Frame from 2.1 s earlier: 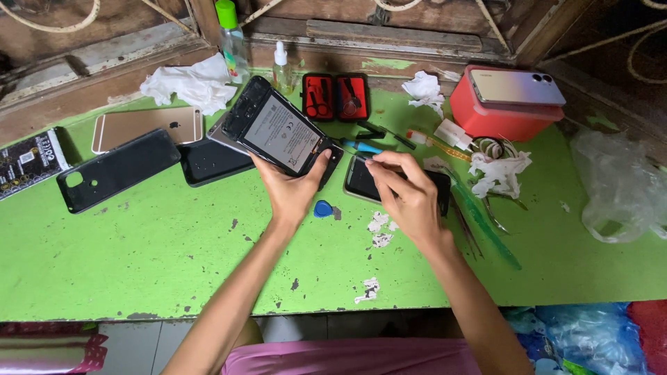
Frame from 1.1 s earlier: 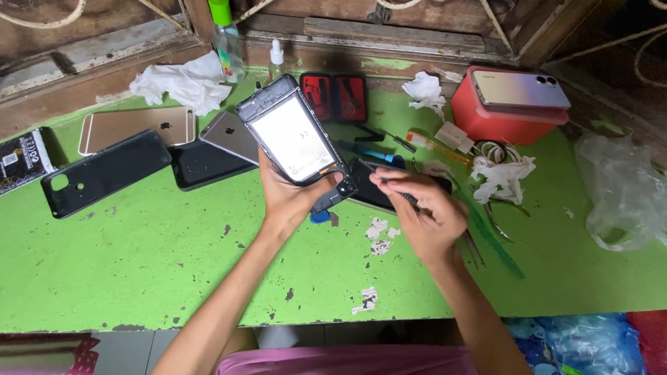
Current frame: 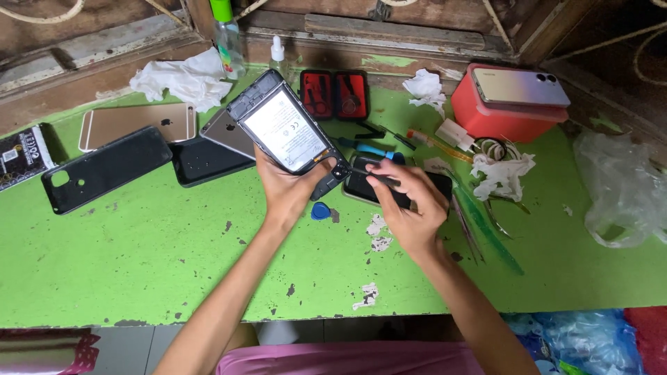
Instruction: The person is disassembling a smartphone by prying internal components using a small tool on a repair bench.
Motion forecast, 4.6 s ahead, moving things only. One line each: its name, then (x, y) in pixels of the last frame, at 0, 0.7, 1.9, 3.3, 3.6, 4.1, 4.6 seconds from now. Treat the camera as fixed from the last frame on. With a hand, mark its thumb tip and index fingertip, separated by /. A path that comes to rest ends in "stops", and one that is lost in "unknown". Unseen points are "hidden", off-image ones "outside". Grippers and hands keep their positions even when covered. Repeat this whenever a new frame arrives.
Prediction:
opened black smartphone with exposed battery: (288, 134) (289, 133) (290, 134) (300, 139) (298, 140) (302, 146) (307, 147)
small black precision screwdriver: (377, 177) (373, 180) (371, 184) (359, 178) (352, 174) (361, 173) (358, 162)
left hand: (326, 166)/(284, 127) (329, 165)/(285, 128) (331, 165)/(283, 126) (340, 172)/(293, 124) (339, 175)/(290, 127) (340, 177)/(293, 136) (340, 179)/(297, 137)
right hand: (370, 176)/(378, 167) (366, 175)/(367, 172) (364, 175)/(361, 174) (368, 182)/(356, 180) (355, 171)/(347, 171) (351, 164)/(342, 156) (354, 164)/(350, 141)

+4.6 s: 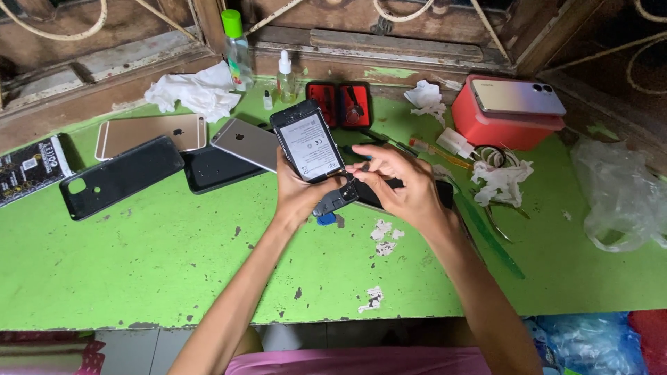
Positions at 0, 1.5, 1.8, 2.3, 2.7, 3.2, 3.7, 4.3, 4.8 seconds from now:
right hand: (359, 171)/(356, 149) (365, 175)/(356, 160) (361, 173)/(354, 167) (351, 178)/(346, 173) (358, 173)/(358, 171) (359, 176)/(361, 155) (361, 173)/(370, 166) (359, 180)/(356, 172) (361, 181)/(373, 187)

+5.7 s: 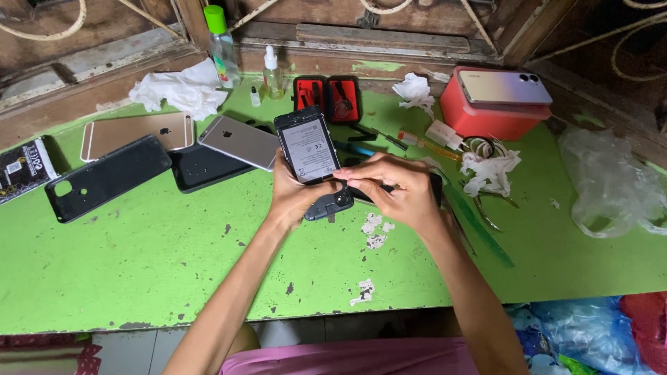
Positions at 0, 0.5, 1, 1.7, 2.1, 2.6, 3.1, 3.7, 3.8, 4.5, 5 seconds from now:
opened black smartphone with exposed battery: (312, 160) (312, 157) (309, 156) (308, 153) (308, 153) (308, 153) (308, 153) (307, 152) (309, 153) (304, 150) (302, 148)
small black precision screwdriver: (349, 179) (350, 174) (353, 171) (355, 172) (349, 172) (356, 171) (354, 170) (362, 167) (379, 158) hidden hidden
right hand: (345, 176)/(341, 175) (344, 176)/(347, 162) (353, 168)/(346, 163) (356, 165)/(359, 158) (353, 169)/(350, 167) (356, 168)/(357, 160) (348, 174)/(358, 162) (367, 165)/(364, 153) (389, 149)/(387, 130) (359, 179)/(347, 177) (354, 177)/(347, 178)

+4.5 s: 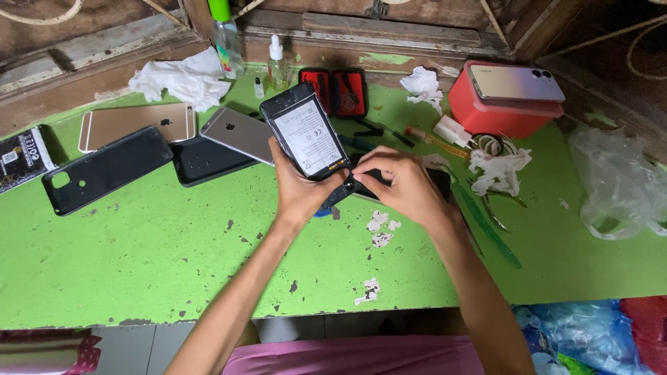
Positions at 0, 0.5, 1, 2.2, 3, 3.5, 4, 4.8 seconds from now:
opened black smartphone with exposed battery: (310, 144) (308, 142) (313, 135) (317, 141) (308, 136) (291, 133) (296, 136) (328, 148)
small black precision screwdriver: hidden hidden hidden hidden (410, 147) (382, 150) (375, 153) hidden
left hand: (345, 175)/(297, 134) (342, 172)/(294, 133) (308, 155)/(288, 129) (314, 150)/(297, 121) (337, 176)/(292, 120) (333, 162)/(298, 124) (335, 161)/(311, 134) (245, 112)/(306, 127)
right hand: (366, 175)/(354, 173) (361, 173)/(353, 174) (352, 195)/(351, 148) (355, 195)/(346, 148) (391, 148)/(397, 128) (378, 162)/(391, 166) (376, 153)/(377, 149) (378, 145)/(386, 134)

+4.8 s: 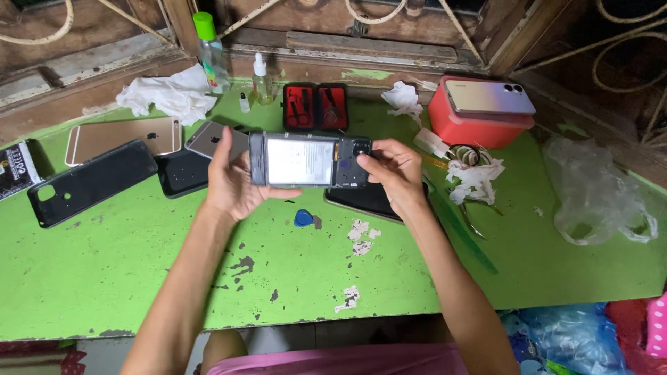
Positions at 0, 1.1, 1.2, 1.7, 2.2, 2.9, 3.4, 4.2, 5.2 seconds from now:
opened black smartphone with exposed battery: (310, 160) (336, 168) (335, 164) (342, 162) stops
small black precision screwdriver: hidden (394, 133) (394, 144) (361, 160) (356, 157) (351, 163) (348, 161) (340, 158) (340, 157)
left hand: (227, 127)/(288, 140) (332, 174)/(330, 166) (330, 170)/(332, 158) (333, 168)/(330, 136) (336, 170)/(332, 131) (337, 170)/(332, 132) (335, 169)/(330, 131) (335, 171)/(334, 133) (337, 180)/(337, 142)
right hand: (357, 157)/(366, 147) (389, 142)/(391, 122) (394, 146)/(392, 128) (366, 161)/(360, 154) (363, 161)/(357, 154) (353, 167)/(348, 158) (345, 161)/(345, 156) (339, 166)/(338, 163) (342, 165)/(332, 156)

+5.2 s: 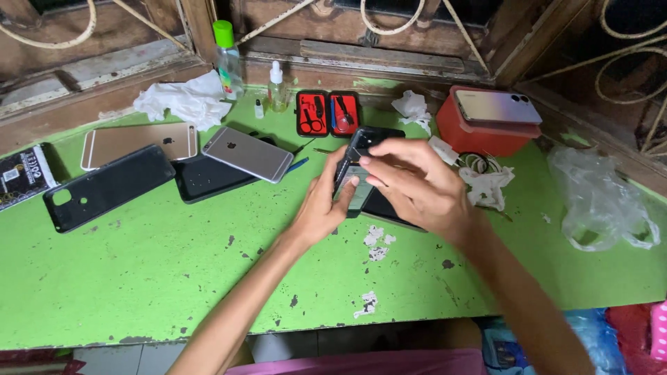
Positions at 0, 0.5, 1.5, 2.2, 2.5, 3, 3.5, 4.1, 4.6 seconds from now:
opened black smartphone with exposed battery: (364, 171) (359, 169) (360, 178) (351, 183) stops
small black precision screwdriver: (369, 165) (368, 166) (384, 152) (374, 143) (366, 144) (362, 147) (358, 152) (353, 156) (347, 159)
left hand: (354, 186)/(356, 149) (349, 184)/(349, 147) (353, 187)/(352, 154) (350, 180)/(339, 149) (354, 181)/(342, 139) (351, 180)/(341, 142) (353, 180)/(341, 139) (353, 182)/(340, 137) (350, 179)/(336, 134)
right hand: (370, 172)/(361, 163) (372, 168)/(370, 170) (367, 155)/(386, 137) (369, 145)/(391, 112) (363, 150)/(377, 127) (363, 147)/(372, 136) (356, 148)/(359, 145) (343, 161)/(353, 152) (350, 163)/(348, 161)

